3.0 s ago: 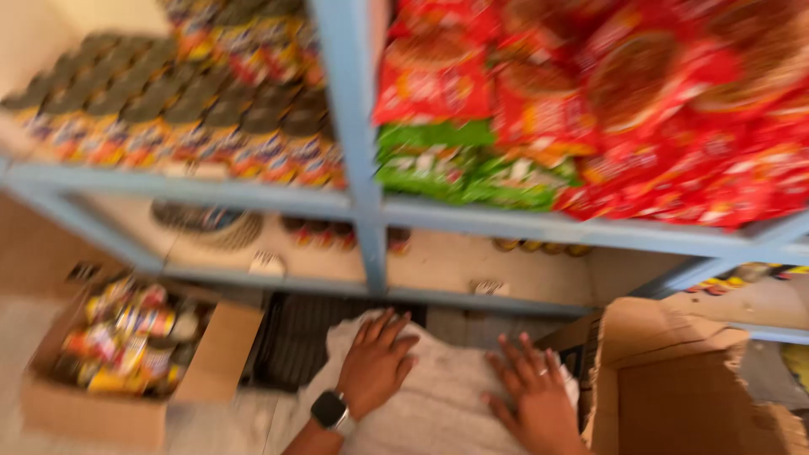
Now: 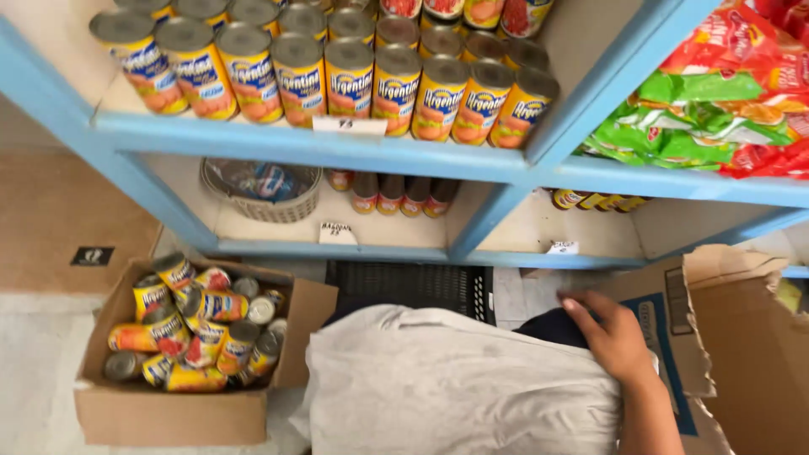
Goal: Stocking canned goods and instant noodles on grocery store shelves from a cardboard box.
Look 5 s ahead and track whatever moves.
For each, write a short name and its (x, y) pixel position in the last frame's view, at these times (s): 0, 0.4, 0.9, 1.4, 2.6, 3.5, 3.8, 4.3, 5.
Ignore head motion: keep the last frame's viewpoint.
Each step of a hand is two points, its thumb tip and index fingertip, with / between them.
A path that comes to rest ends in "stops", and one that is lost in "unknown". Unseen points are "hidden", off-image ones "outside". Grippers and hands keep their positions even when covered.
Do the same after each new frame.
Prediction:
light grey cloth: (461, 385) (461, 385) (461, 385) (461, 385) (479, 371) (400, 360) (423, 386) (426, 451) (447, 333)
right hand: (566, 309)/(565, 289) (581, 318)/(569, 315) (547, 314)/(542, 311) (440, 343)/(443, 326) (647, 421)/(627, 392) outside/(625, 412) unknown

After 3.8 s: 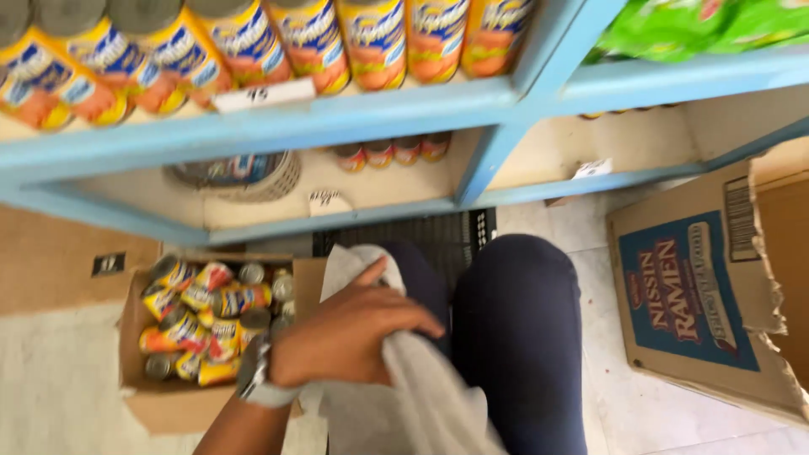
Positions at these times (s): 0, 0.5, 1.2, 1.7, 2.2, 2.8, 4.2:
light grey cloth: (404, 379) (427, 421) (432, 301) (443, 276) (397, 250) stops
left hand: (402, 387)/(444, 327) (222, 411)/(245, 382) (351, 293)/(357, 260) outside outside outside outside

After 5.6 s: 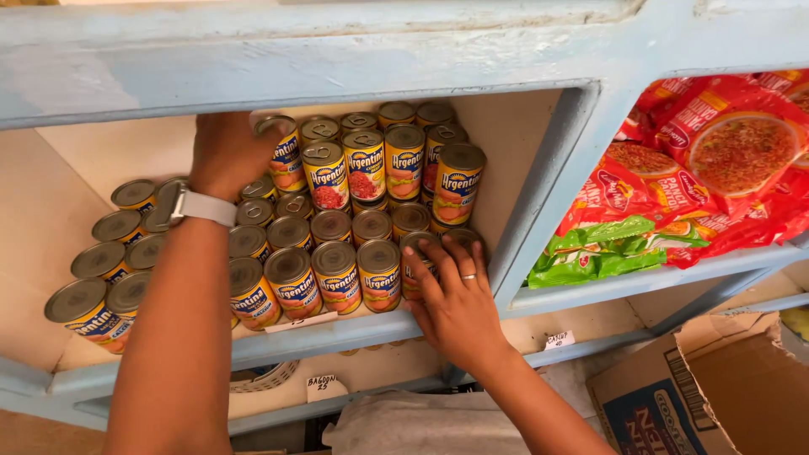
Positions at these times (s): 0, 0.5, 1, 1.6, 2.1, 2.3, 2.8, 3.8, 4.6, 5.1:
yellow Argentina meat loaf can: (283, 153) (271, 142) (387, 173) (422, 166) (423, 167) (423, 164) (402, 199) stops
yellow Argentina meat loaf can: hidden hidden hidden hidden hidden hidden hidden outside outside (266, 408)
left hand: (290, 121)/(269, 98) (286, 139)/(263, 115) (394, 174)/(381, 119) (426, 199)/(406, 119) (427, 198)/(401, 140) (423, 202)/(389, 135) (273, 416)/(265, 368) outside outside (261, 452)/(224, 402)
right hand: (409, 303)/(410, 248) (410, 316)/(419, 258) (411, 309)/(424, 247) (397, 279)/(422, 217) (398, 276)/(419, 218) (397, 275)/(419, 216) outside/(271, 421) outside outside outside/(283, 386)

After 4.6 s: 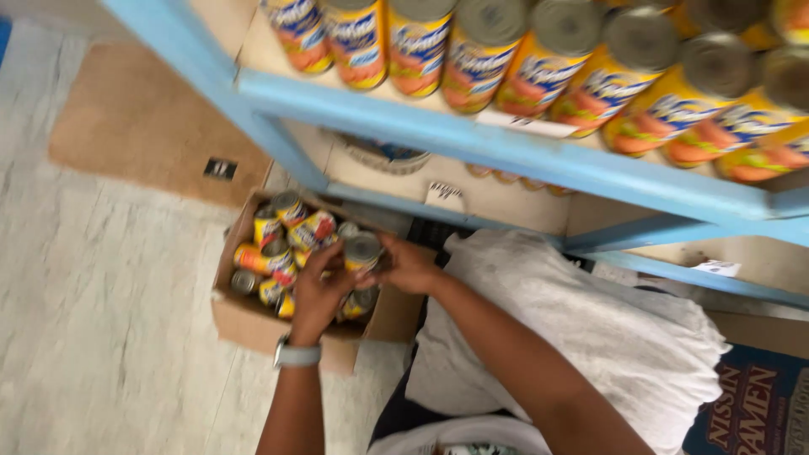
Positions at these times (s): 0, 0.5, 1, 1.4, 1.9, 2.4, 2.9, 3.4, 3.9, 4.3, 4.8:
yellow Argentina meat loaf can: (362, 257) (434, 212) outside outside outside outside outside outside outside outside outside
left hand: (358, 277)/(340, 244) (451, 260)/(429, 190) (768, 46)/outside outside outside outside outside outside outside outside outside
right hand: (366, 282)/(361, 244) (464, 271)/(498, 200) (744, 43)/outside outside outside outside outside outside outside outside outside

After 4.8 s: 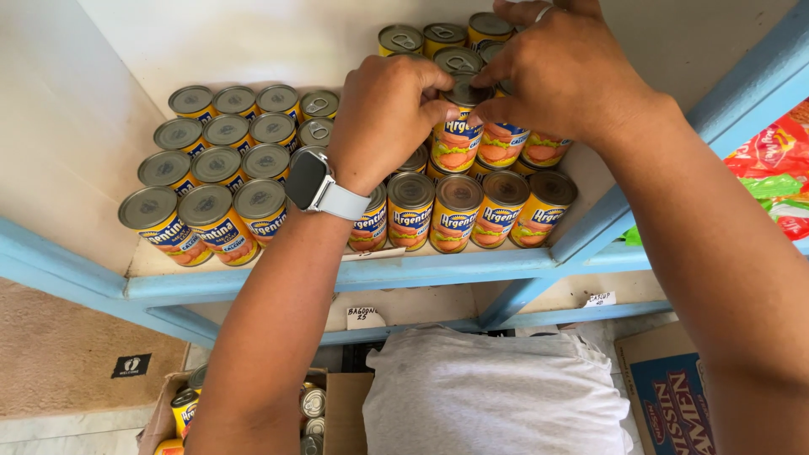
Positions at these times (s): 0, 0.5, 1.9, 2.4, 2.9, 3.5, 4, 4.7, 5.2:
yellow Argentina meat loaf can: (459, 126) (460, 124) hidden hidden hidden hidden (490, 105) stops
yellow Argentina meat loaf can: hidden hidden (296, 422) (292, 417) (282, 382) (403, 98) (412, 90) stops
left hand: (454, 110)/(449, 87) (454, 108)/(448, 83) (291, 436)/(292, 418) (303, 429)/(281, 407) (298, 407)/(237, 340) (411, 106)/outside (411, 86)/outside (408, 137)/(369, 29) (408, 136)/(368, 36)
right hand: (487, 113)/(481, 81) (486, 115)/(480, 77) (329, 421)/(318, 409) (325, 418)/(305, 400) (315, 394)/(286, 347) (426, 113)/(422, 71) (422, 89)/(436, 69) (434, 92)/(447, 69) (441, 87)/(445, 65)

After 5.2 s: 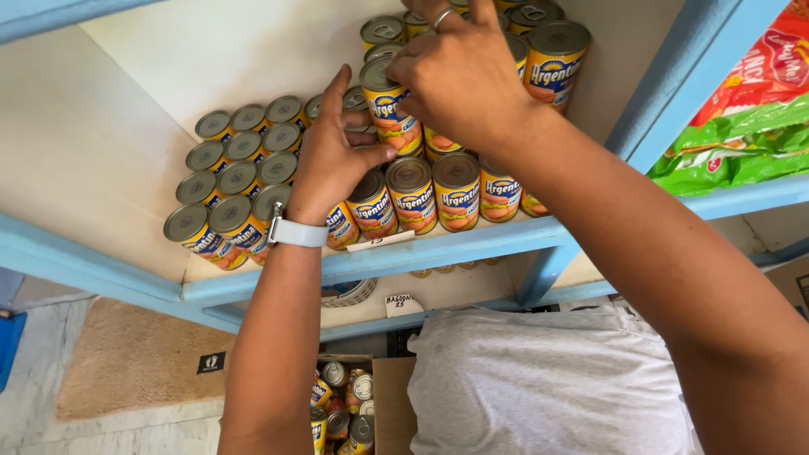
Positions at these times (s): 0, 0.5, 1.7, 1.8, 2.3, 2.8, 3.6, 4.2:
left hand: (395, 151)/(343, 65) (395, 143)/(373, 91) (385, 152)/(359, 98) (391, 151)/(367, 100) (393, 149)/(373, 103) (394, 149)/(372, 101) (392, 151)/(371, 104) (309, 364)/(286, 317)
right hand: (413, 102)/(412, 82) (415, 95)/(416, 87) (461, 100)/(467, 83) (461, 97)/(469, 84) (459, 92)/(468, 82) (457, 97)/(472, 87) (452, 101)/(469, 89) (304, 358)/(286, 335)

